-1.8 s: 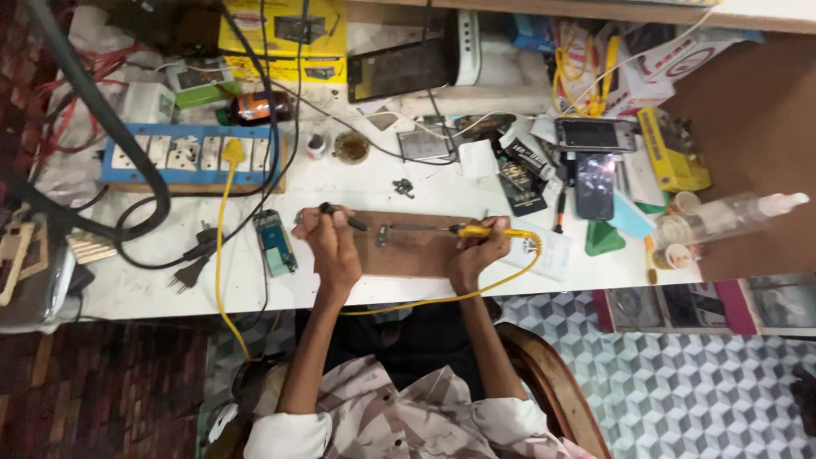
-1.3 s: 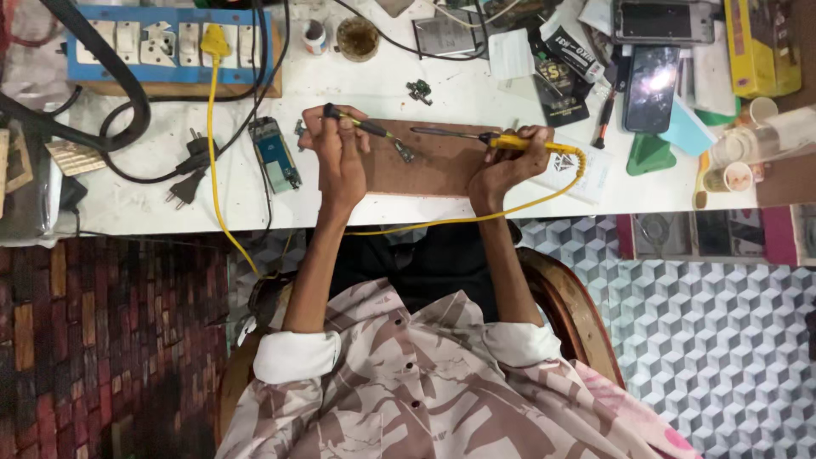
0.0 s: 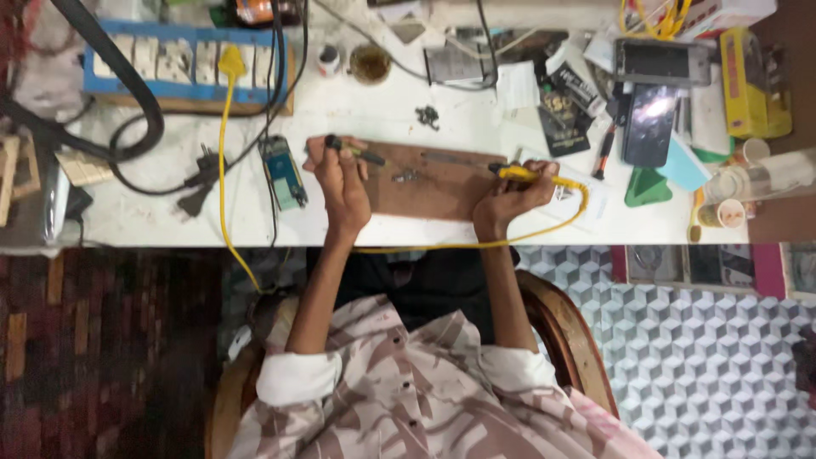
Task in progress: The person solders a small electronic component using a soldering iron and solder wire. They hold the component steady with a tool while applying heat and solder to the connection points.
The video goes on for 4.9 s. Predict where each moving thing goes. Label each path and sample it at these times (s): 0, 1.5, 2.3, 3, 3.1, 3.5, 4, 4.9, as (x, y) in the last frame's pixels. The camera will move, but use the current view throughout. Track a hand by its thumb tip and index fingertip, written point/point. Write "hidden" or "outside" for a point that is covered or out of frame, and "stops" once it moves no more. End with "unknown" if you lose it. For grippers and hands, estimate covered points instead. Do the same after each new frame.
yellow soldering iron: (510, 172) (502, 172) (495, 174) (495, 174) (495, 175) (494, 173) (490, 169) (503, 124)
left hand: (341, 146)/(346, 143) (356, 155)/(369, 162) (351, 159)/(362, 149) (354, 160)/(364, 144) (354, 159)/(365, 146) (349, 157)/(364, 143) (355, 161)/(368, 154) (357, 158)/(367, 159)
right hand: (561, 169)/(533, 172) (545, 159)/(524, 166) (542, 160)/(520, 171) (538, 156)/(517, 169) (538, 156)/(518, 170) (538, 156)/(517, 171) (534, 150)/(511, 170) (542, 124)/(525, 127)

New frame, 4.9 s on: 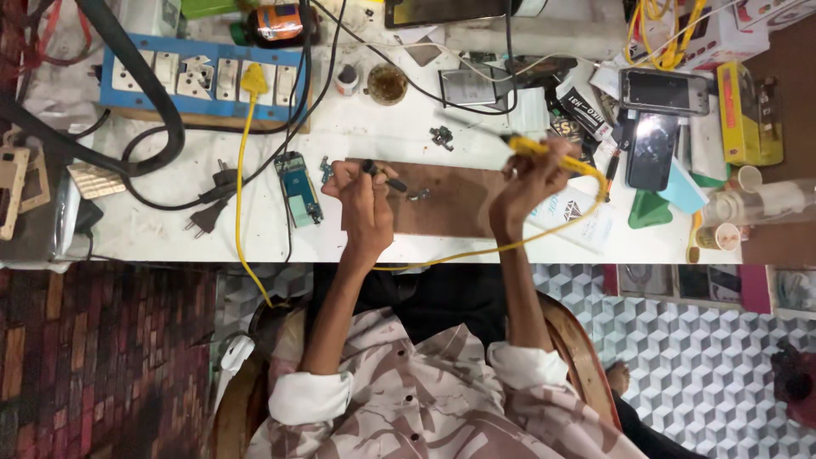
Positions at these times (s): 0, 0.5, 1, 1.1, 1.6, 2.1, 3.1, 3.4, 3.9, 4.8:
yellow soldering iron: (524, 145) (464, 119) (442, 124) (439, 122) (528, 163) (521, 184) (518, 183) (519, 182) (516, 187) (513, 193)
right hand: (563, 147)/(545, 149) (478, 129)/(473, 116) (445, 134)/(438, 119) (447, 136)/(440, 123) (573, 171)/(544, 160) (561, 170)/(542, 179) (558, 167)/(536, 179) (558, 170)/(535, 180) (555, 170)/(531, 186) (556, 179)/(529, 194)

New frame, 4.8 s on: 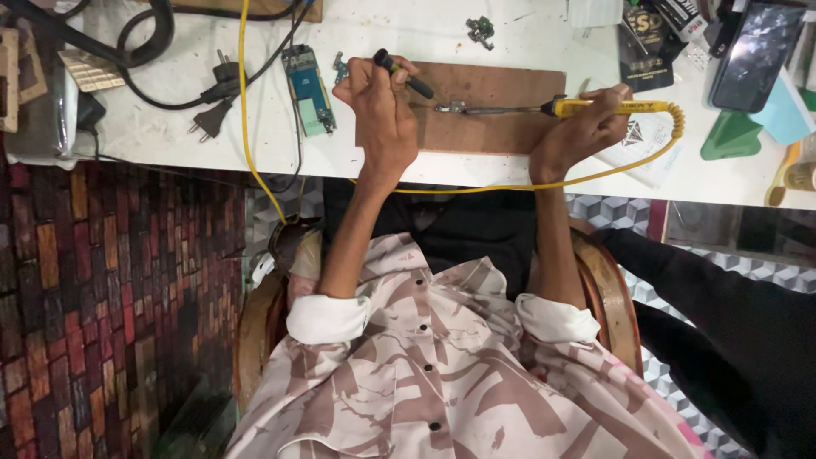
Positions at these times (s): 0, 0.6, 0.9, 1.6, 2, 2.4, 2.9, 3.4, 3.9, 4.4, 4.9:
yellow soldering iron: (565, 108) (552, 103) (543, 95) (530, 105) (528, 102) (518, 110) (523, 116) (562, 90) outside outside outside
right hand: (626, 90)/(585, 111) (604, 74)/(570, 100) (589, 63)/(563, 93) (547, 104)/(546, 99) (540, 91)/(551, 105) (530, 94)/(540, 104) (521, 100)/(544, 102) (567, 102)/(578, 88) outside (498, 1)/outside (492, 6)/outside

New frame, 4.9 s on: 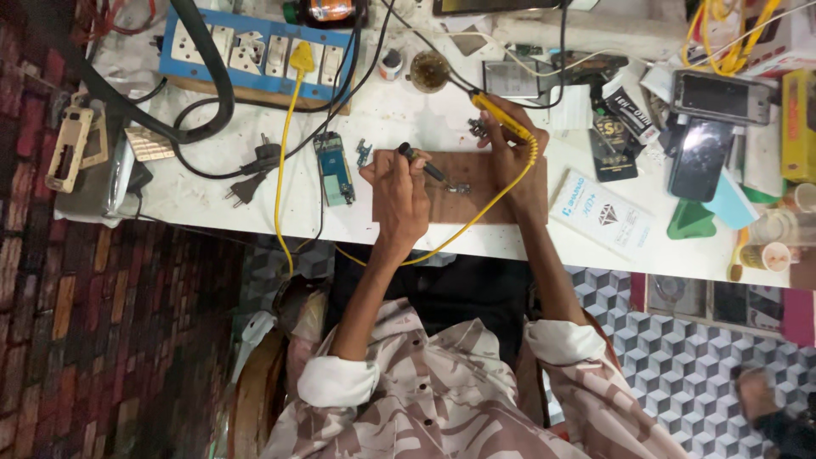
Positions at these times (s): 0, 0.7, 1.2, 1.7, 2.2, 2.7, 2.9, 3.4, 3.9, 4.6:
yellow soldering iron: (483, 102) (513, 101) (566, 169) (572, 184) (571, 164) (555, 200) (555, 195) (555, 194) (559, 197) (561, 197)
black and green screwdriver: (422, 162) (428, 164) (430, 168) (434, 176) (423, 168) (426, 168) stops
left hand: (422, 162)/(426, 159) (424, 162)/(429, 162) (427, 165)/(426, 168) (428, 171)/(431, 169) (418, 172)/(410, 179) (428, 164)/(424, 162) stops
right hand: (483, 115)/(485, 98) (521, 114)/(518, 95) (607, 177)/(574, 168) (616, 195)/(583, 180) (591, 182)/(582, 169) (597, 190)/(573, 191) (596, 184)/(573, 190) (592, 186)/(570, 191) (601, 190)/(577, 194) (598, 194)/(578, 195)

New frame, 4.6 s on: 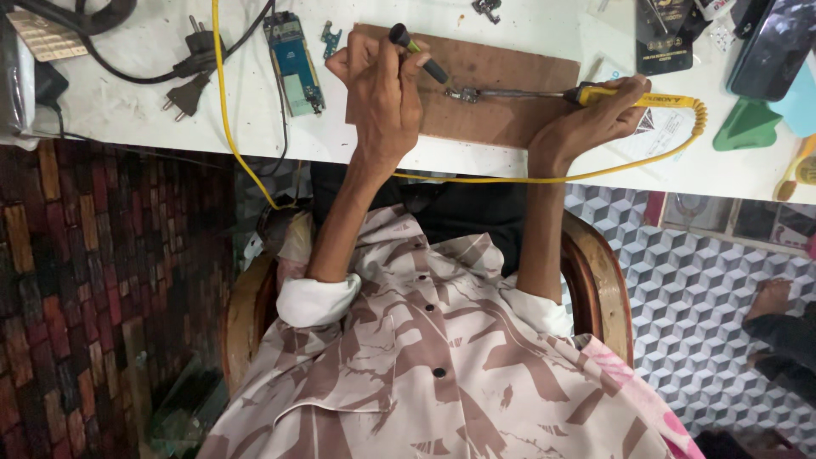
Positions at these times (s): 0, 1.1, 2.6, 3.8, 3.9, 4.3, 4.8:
yellow soldering iron: (592, 94) (593, 94) (571, 83) (550, 72) (542, 70) (526, 83) (627, 133)
black and green screwdriver: (421, 56) (420, 55) (418, 56) (434, 61) (436, 59) (437, 59) (432, 65)
left hand: (414, 57)/(413, 39) (415, 55)/(414, 40) (413, 56)/(428, 37) (423, 68)/(430, 39) (421, 69)/(434, 39) (423, 68)/(417, 24) (419, 76)/(411, 36)
right hand: (641, 88)/(613, 91) (636, 88)/(612, 87) (627, 58)/(596, 69) (591, 41)/(570, 56) (574, 34)/(559, 47) (527, 76)/(535, 81) (668, 147)/(647, 127)

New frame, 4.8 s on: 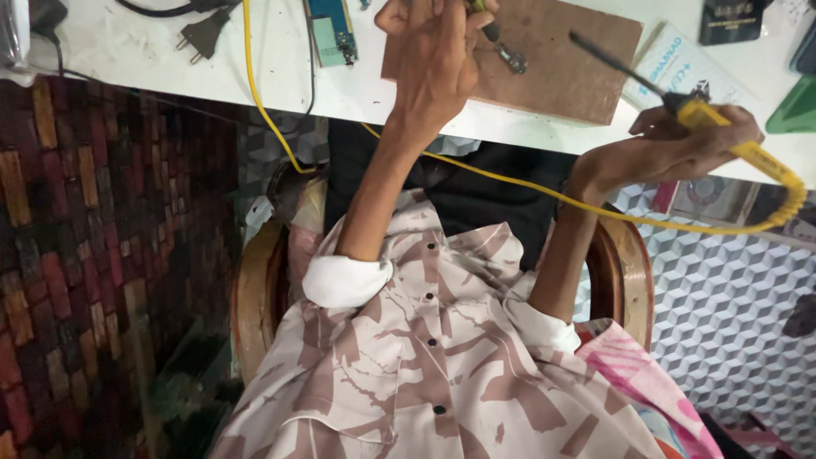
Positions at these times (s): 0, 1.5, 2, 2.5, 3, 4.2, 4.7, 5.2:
yellow soldering iron: (695, 115) (661, 122) (680, 111) (660, 27) outside outside outside hidden
black and green screwdriver: (482, 15) hidden (464, 18) (461, 4) (464, 5) outside (473, 11) (480, 16)
small circuit board with metal port: (511, 59) (505, 25) (513, 41) stops
left hand: (463, 29)/outside (452, 9)/outside (449, 13)/outside outside (455, 4)/outside (461, 5)/outside (452, 26)/outside (462, 27)/outside
right hand: (747, 134)/(718, 109) (714, 143)/(682, 122) (723, 136)/(697, 113) outside outside outside outside outside

